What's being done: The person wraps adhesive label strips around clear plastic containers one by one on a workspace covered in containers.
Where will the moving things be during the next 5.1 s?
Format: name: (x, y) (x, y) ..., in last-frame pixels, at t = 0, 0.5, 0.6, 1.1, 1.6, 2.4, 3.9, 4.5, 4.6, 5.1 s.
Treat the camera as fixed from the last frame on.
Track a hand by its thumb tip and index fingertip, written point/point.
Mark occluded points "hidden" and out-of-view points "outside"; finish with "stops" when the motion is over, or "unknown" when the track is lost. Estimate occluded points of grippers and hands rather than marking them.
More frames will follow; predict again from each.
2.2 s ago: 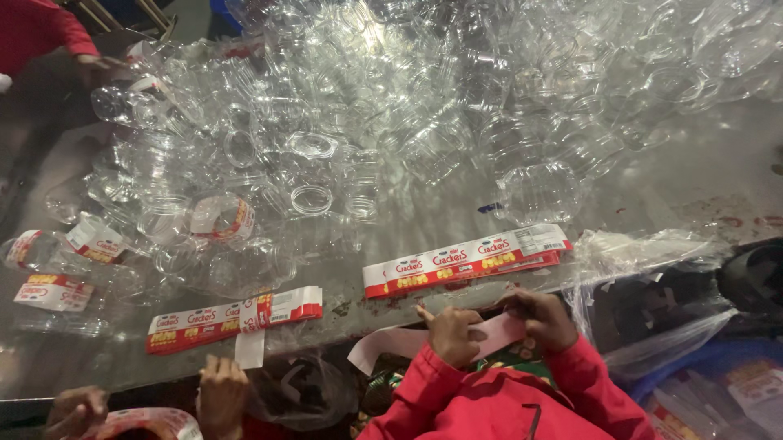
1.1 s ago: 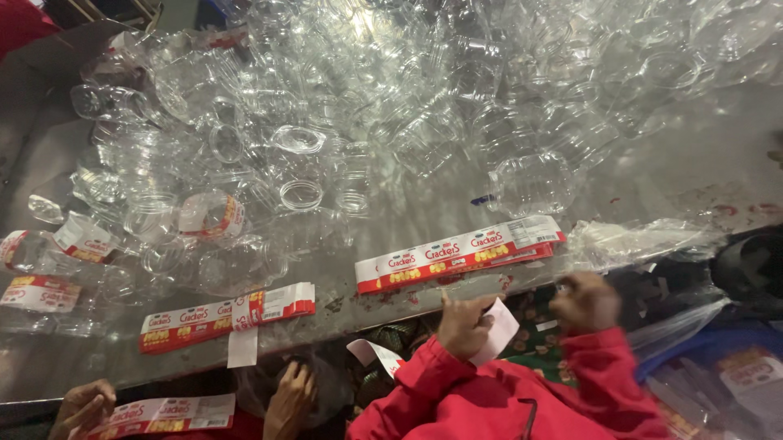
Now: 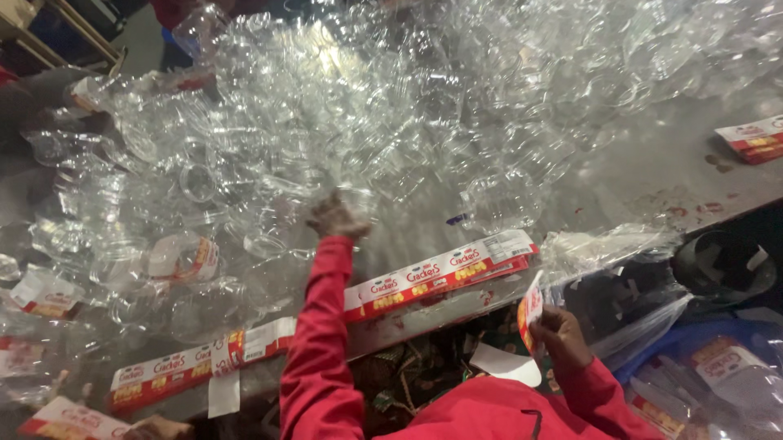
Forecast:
red and white Crackers label strip: (529, 328) (478, 295) (462, 299) (456, 286) (457, 267) (470, 261) hidden hidden hidden hidden
clear plastic jar: (347, 205) (443, 280) (445, 285) (453, 287) (458, 295) (454, 275) hidden hidden hidden hidden
red and white Crackers label strip: hidden hidden hidden hidden hidden hidden (451, 331) (464, 340) (462, 343) (460, 360)
left hand: (367, 217)/(338, 192) (465, 323)/(449, 282) (454, 308)/(432, 275) (425, 273)/(426, 270) (427, 287)/(431, 264) (455, 309)/(435, 310) (361, 300)/(355, 286) (460, 344)/(454, 330) (456, 344)/(449, 336) (460, 342)/(453, 340)
right hand: (532, 324)/(527, 320) (491, 286)/(484, 281) (477, 292)/(472, 284) (483, 295)/(477, 256) (472, 319)/(465, 272) (478, 298)/(508, 269) (466, 336)/(450, 330) (483, 327)/(470, 317) (482, 333)/(467, 322) (465, 353)/(456, 319)

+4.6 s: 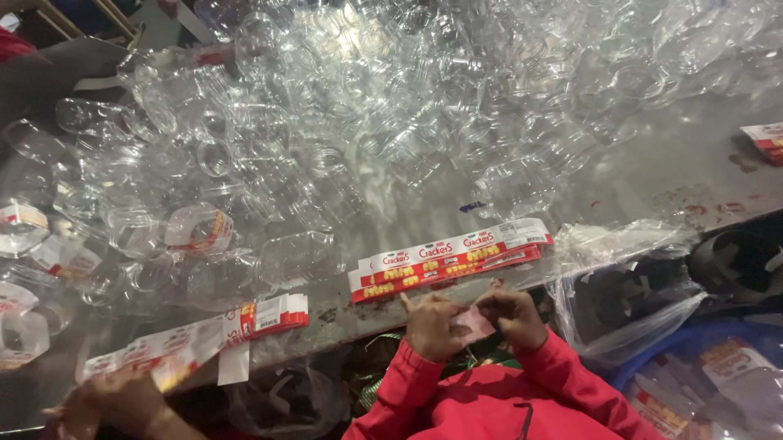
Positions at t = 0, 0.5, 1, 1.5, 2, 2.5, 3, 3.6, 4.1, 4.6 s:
red and white Crackers label strip: (471, 325) (469, 342) (477, 343) (423, 311) (473, 353) (468, 350) (429, 352) (442, 359) (439, 368) (431, 358)
left hand: (466, 325)/(459, 318) (469, 324)/(462, 323) (468, 329)/(473, 325) (451, 320)/(453, 315) (468, 350)/(467, 340) (470, 337)/(474, 338) (490, 343)/(477, 341) (476, 337)/(488, 323) (487, 339)/(489, 341) (482, 327)/(492, 306)
right hand: (491, 317)/(477, 305) (474, 334)/(466, 301) (494, 310)/(488, 293) (468, 343)/(466, 331) (496, 349)/(496, 340) (494, 324)/(493, 314) (487, 330)/(490, 329) (540, 302)/(541, 302) (508, 341)/(507, 336) (589, 306)/(590, 301)

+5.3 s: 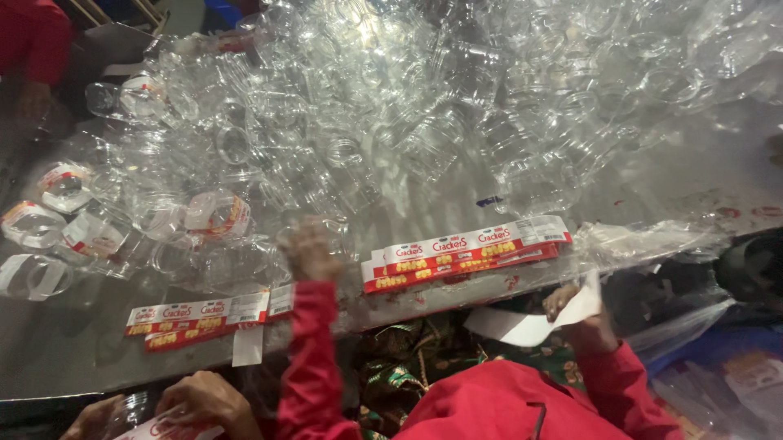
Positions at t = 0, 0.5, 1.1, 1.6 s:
red and white Crackers label strip: (551, 320) (531, 298) (480, 262) (482, 250)
clear plastic jar: (311, 242) (433, 241) (477, 263) (482, 266)
left hand: (347, 255)/(326, 212) (445, 258)/(428, 226) (448, 254)/(449, 256) (444, 250)/(443, 244)
right hand: (563, 308)/(557, 299) (533, 285)/(526, 276) (502, 260)/(499, 234) (493, 272)/(493, 255)

